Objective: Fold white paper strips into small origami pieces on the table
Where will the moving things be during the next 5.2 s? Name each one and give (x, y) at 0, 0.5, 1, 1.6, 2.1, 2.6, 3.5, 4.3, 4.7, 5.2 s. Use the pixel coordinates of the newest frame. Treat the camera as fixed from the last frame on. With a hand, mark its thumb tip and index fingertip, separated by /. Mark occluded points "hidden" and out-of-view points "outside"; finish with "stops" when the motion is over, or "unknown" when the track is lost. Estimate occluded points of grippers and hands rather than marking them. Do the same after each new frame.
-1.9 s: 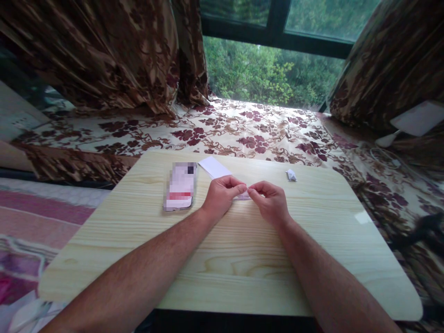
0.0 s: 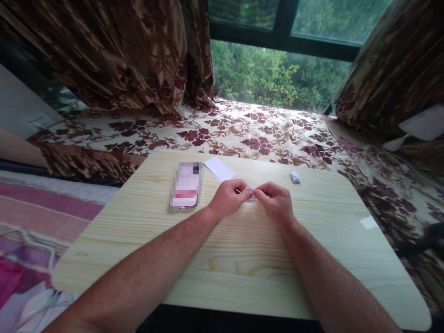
partly folded white origami paper: (252, 196) (251, 196) (252, 194) (252, 195) (250, 195) (250, 196) (248, 192) (249, 192) (250, 189) (247, 185)
left hand: (253, 192)/(249, 197) (253, 192)/(250, 196) (253, 191)/(249, 195) (253, 191)/(250, 194) (252, 190)/(247, 195) (253, 189)/(252, 185) (239, 173)/(243, 188) (234, 179)/(242, 180) (257, 193)/(251, 172) (252, 187)/(248, 173)
right hand: (257, 191)/(255, 194) (255, 192)/(254, 194) (257, 190)/(256, 193) (256, 190)/(256, 193) (254, 192)/(254, 195) (255, 191)/(255, 195) (256, 190)/(256, 194) (257, 189)/(257, 193) (258, 187)/(259, 191) (259, 185)/(261, 184)

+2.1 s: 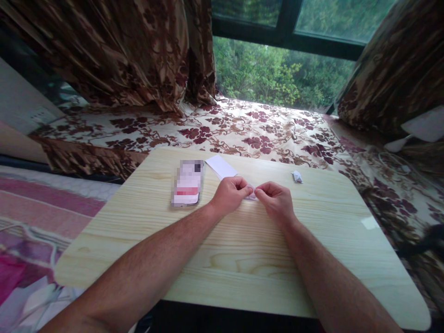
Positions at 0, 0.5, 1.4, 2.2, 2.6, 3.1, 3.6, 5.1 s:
partly folded white origami paper: (252, 194) (252, 194) (249, 191) (251, 191) (252, 188) (249, 184) (249, 185) (253, 186)
left hand: (254, 189)/(249, 194) (255, 187)/(254, 184) (241, 171)/(245, 186) (236, 178)/(244, 179) (259, 192)/(253, 171) (254, 186)/(250, 172) (256, 190)/(253, 175) (254, 186)/(253, 179)
right hand: (256, 191)/(256, 194) (257, 190)/(257, 194) (257, 189)/(257, 193) (258, 188)/(258, 191) (260, 186)/(261, 190) (261, 184)/(263, 183) stops

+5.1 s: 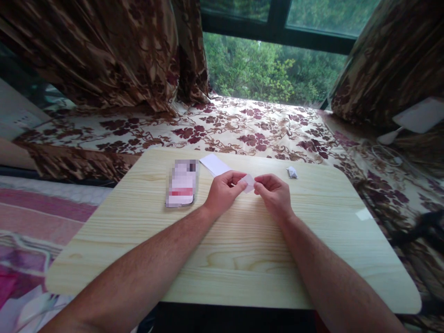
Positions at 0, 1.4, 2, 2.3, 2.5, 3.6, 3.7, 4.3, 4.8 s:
partly folded white origami paper: (248, 183) (253, 193) (253, 193) (252, 192) (252, 189) (247, 185) (247, 185) (245, 192) (247, 194)
left hand: (248, 183)/(247, 177) (252, 189)/(250, 189) (252, 188)/(251, 190) (252, 188)/(250, 189) (251, 185)/(248, 185) (249, 182)/(247, 182) (248, 181)/(247, 184) (250, 185)/(247, 189) (251, 187)/(247, 192)
right hand: (254, 183)/(256, 181) (255, 186)/(256, 188) (255, 186)/(255, 188) (254, 185)/(254, 187) (255, 182)/(255, 186) (253, 185)/(255, 182) (252, 185)/(255, 181) (253, 191)/(250, 190) (253, 190)/(252, 191)

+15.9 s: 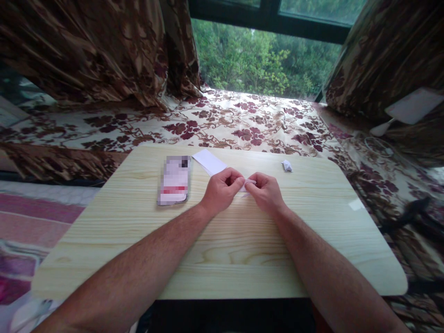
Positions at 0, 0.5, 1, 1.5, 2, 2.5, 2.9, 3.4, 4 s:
partly folded white origami paper: (245, 187) (246, 185) (247, 184) (245, 180) (242, 174) stops
left hand: (244, 180)/(243, 182) (244, 179)/(242, 182) (245, 180)/(242, 182) (242, 176)/(239, 178) (238, 172)/(235, 168) (246, 182)/(239, 186) (244, 181)/(241, 184) (245, 182)/(242, 182) (246, 182)/(242, 187)
right hand: (247, 184)/(248, 188) (248, 185)/(248, 188) (249, 185)/(248, 187) (244, 185)/(246, 183) (245, 181)/(246, 180) (250, 177)/(251, 178) (251, 175)/(253, 174) (246, 179)/(251, 180) (250, 181)/(250, 182)

